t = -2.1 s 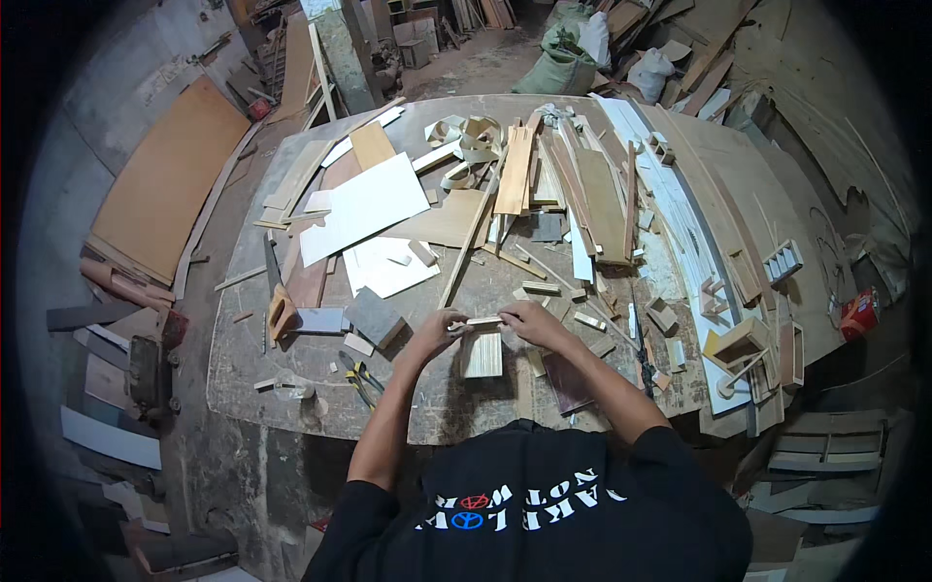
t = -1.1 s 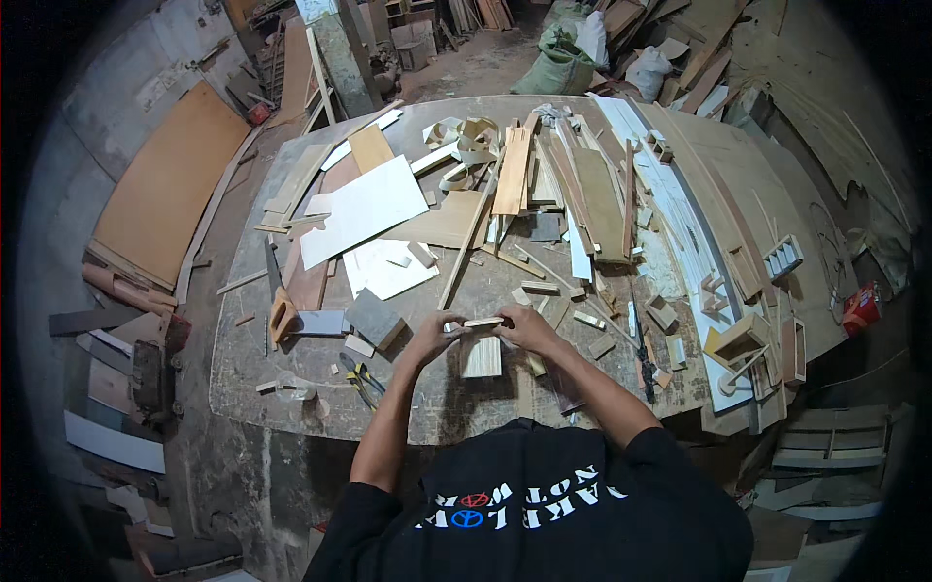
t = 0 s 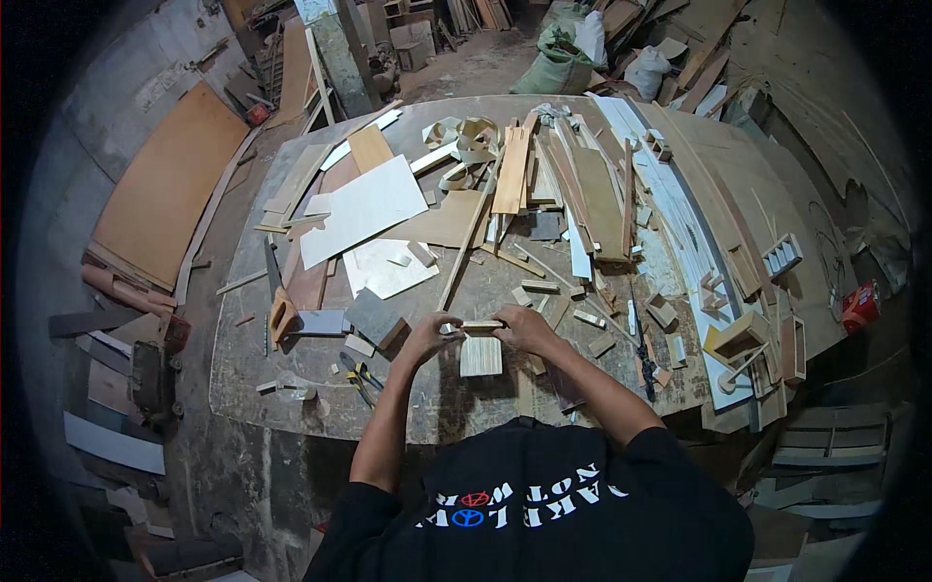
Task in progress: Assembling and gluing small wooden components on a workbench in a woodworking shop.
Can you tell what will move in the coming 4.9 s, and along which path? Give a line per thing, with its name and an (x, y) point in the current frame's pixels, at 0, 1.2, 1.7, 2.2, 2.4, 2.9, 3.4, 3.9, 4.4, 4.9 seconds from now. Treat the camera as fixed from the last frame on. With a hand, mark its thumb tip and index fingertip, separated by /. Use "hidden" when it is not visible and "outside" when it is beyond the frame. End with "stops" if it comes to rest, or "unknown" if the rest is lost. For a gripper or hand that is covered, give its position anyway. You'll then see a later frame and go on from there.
flat brown plywood piece: (421, 253) (421, 253) (421, 253) (423, 252) (419, 248) (454, 300) (482, 322) stops
left hand: (462, 339)/(459, 326) (467, 336)/(465, 324) (408, 381)/(415, 382) (368, 453)/(377, 456) (356, 462)/(363, 465) (425, 318)/(417, 293) (462, 330)/(462, 321) (462, 329)/(465, 319) (464, 333)/(461, 319) (470, 340)/(446, 317)
right hand: (496, 334)/(497, 319) (496, 335)/(498, 323) (528, 291)/(528, 287) (431, 267)/(436, 251) (430, 258)/(436, 247) (475, 310)/(481, 303) (502, 327)/(502, 316) (513, 326)/(509, 315) (502, 322)/(505, 317) (508, 316)/(507, 316)

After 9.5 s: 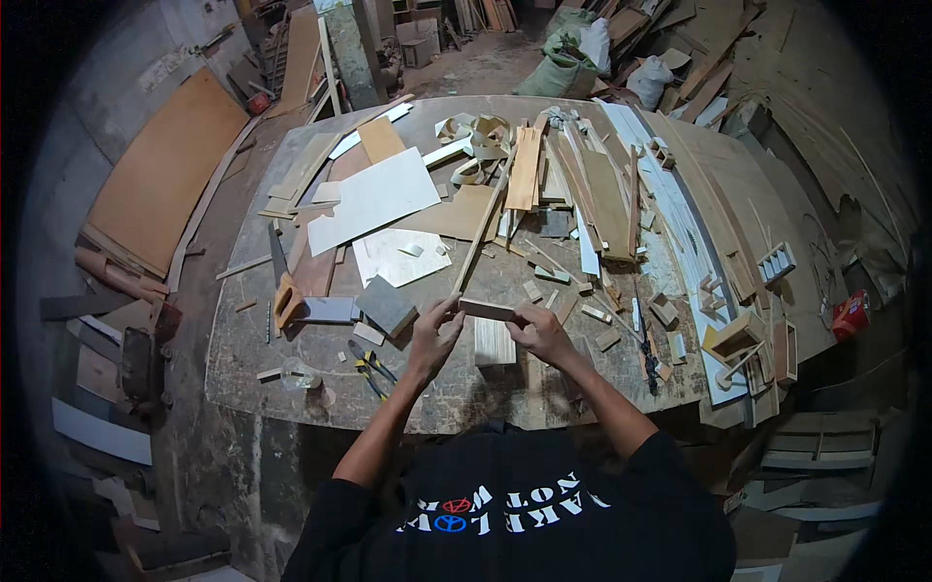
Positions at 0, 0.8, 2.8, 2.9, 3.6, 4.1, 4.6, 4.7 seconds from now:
flat brown plywood piece: (488, 310) (426, 385) (209, 386) (206, 384) (262, 368) (241, 321) (199, 358) (198, 359)
left hand: (463, 317)/(461, 297) (451, 402)/(371, 356) (205, 398)/(207, 383) (203, 390)/(207, 376) (262, 378)/(269, 358) (245, 327)/(239, 305) (207, 359)/(195, 341) (206, 362)/(194, 343)
right hand: (512, 327)/(517, 323) (462, 396)/(454, 399) (209, 394)/(218, 394) (201, 391)/(209, 389) (469, 393)/(481, 389) (660, 370)/(671, 367) (672, 345)/(683, 334) (671, 345)/(682, 334)

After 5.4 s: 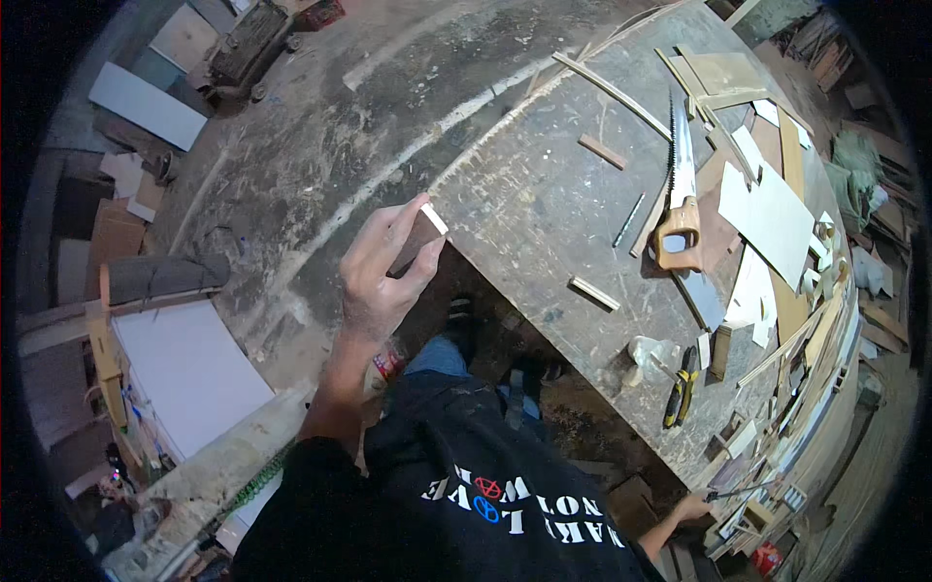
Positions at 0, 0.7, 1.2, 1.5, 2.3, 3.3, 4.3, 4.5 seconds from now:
flat brown plywood piece: (422, 233) (555, 195) (538, 225) (496, 260) (463, 249) stops
black-handled hacksaw: (746, 489) (738, 359) (578, 300) (521, 324) (430, 262) (442, 253) stops
left hand: (436, 242)/(428, 197) (551, 211)/(566, 177) (515, 234)/(554, 242) (484, 267)/(511, 276) (451, 249)/(466, 263) stops
right hand: (711, 489)/(711, 499) (666, 389)/(664, 388) (480, 308)/(476, 308) (438, 304)/(441, 310) (398, 227)/(399, 237) (408, 210)/(425, 245) stops

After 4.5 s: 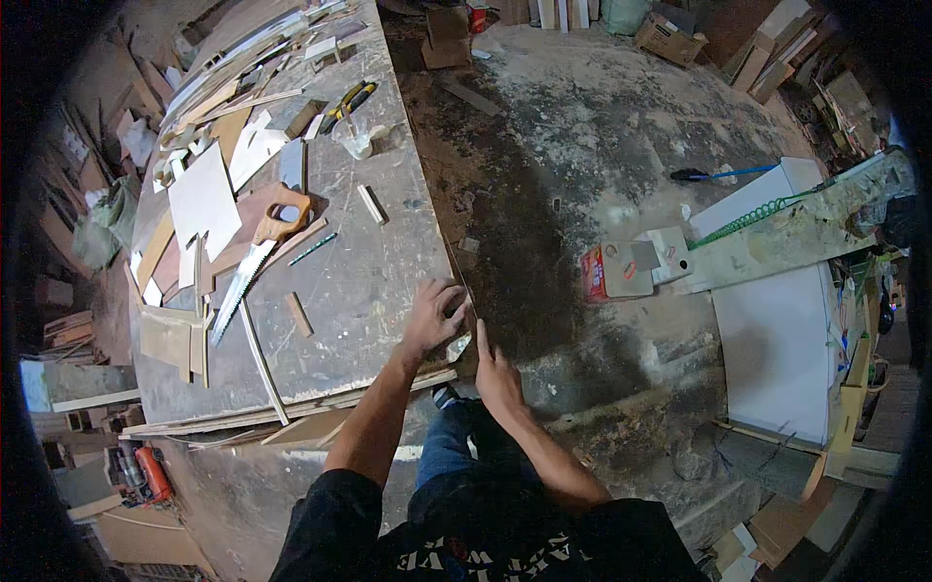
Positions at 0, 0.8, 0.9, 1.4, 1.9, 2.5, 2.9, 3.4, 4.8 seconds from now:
right hand: (487, 366)/(485, 321) (486, 362)/(485, 316) (486, 362)/(485, 315) (485, 361)/(483, 316) (484, 358)/(482, 312) (479, 351)/(482, 310) (474, 340)/(480, 302) (488, 362)/(491, 319) (481, 360)/(485, 320)

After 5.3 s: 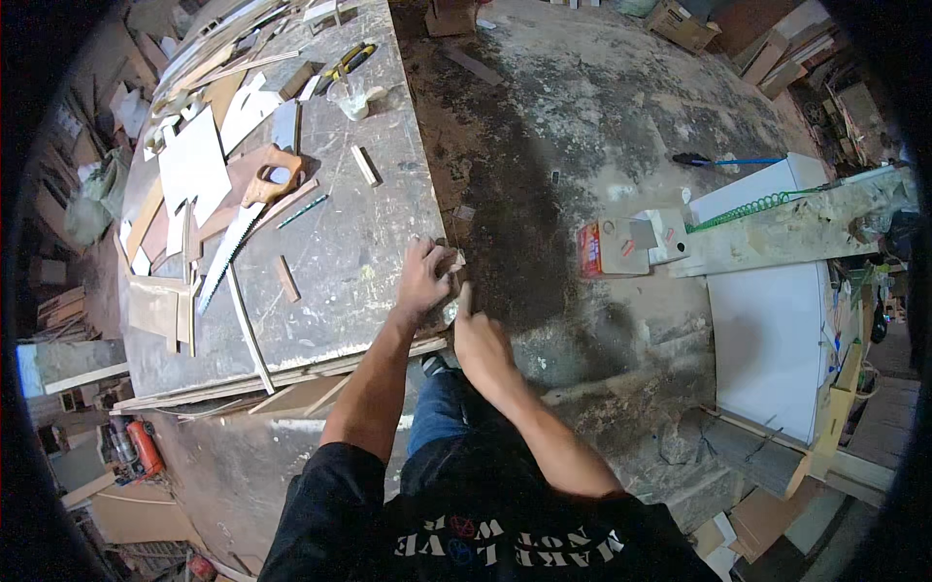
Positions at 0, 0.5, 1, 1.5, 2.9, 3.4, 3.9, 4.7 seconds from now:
flat brown plywood piece: (451, 265) (446, 264) (448, 263) (452, 264) (452, 272) (451, 274) (454, 275) (433, 280)
black-handled hacksaw: (465, 265) (456, 231) (455, 237) (462, 274) (461, 280) (461, 285) (459, 267) (465, 298)
left hand: (449, 274)/(450, 255) (455, 268)/(451, 252) (452, 270)/(451, 254) (452, 271)/(451, 254) (424, 233)/(403, 210) (423, 232)/(398, 213) (425, 245)/(397, 217) (296, 213)/(326, 178)
right hand: (468, 320)/(475, 286) (460, 296)/(473, 265) (467, 310)/(474, 272) (473, 331)/(480, 287) (475, 349)/(481, 306) (468, 359)/(475, 313) (465, 339)/(475, 297) (473, 354)/(482, 308)

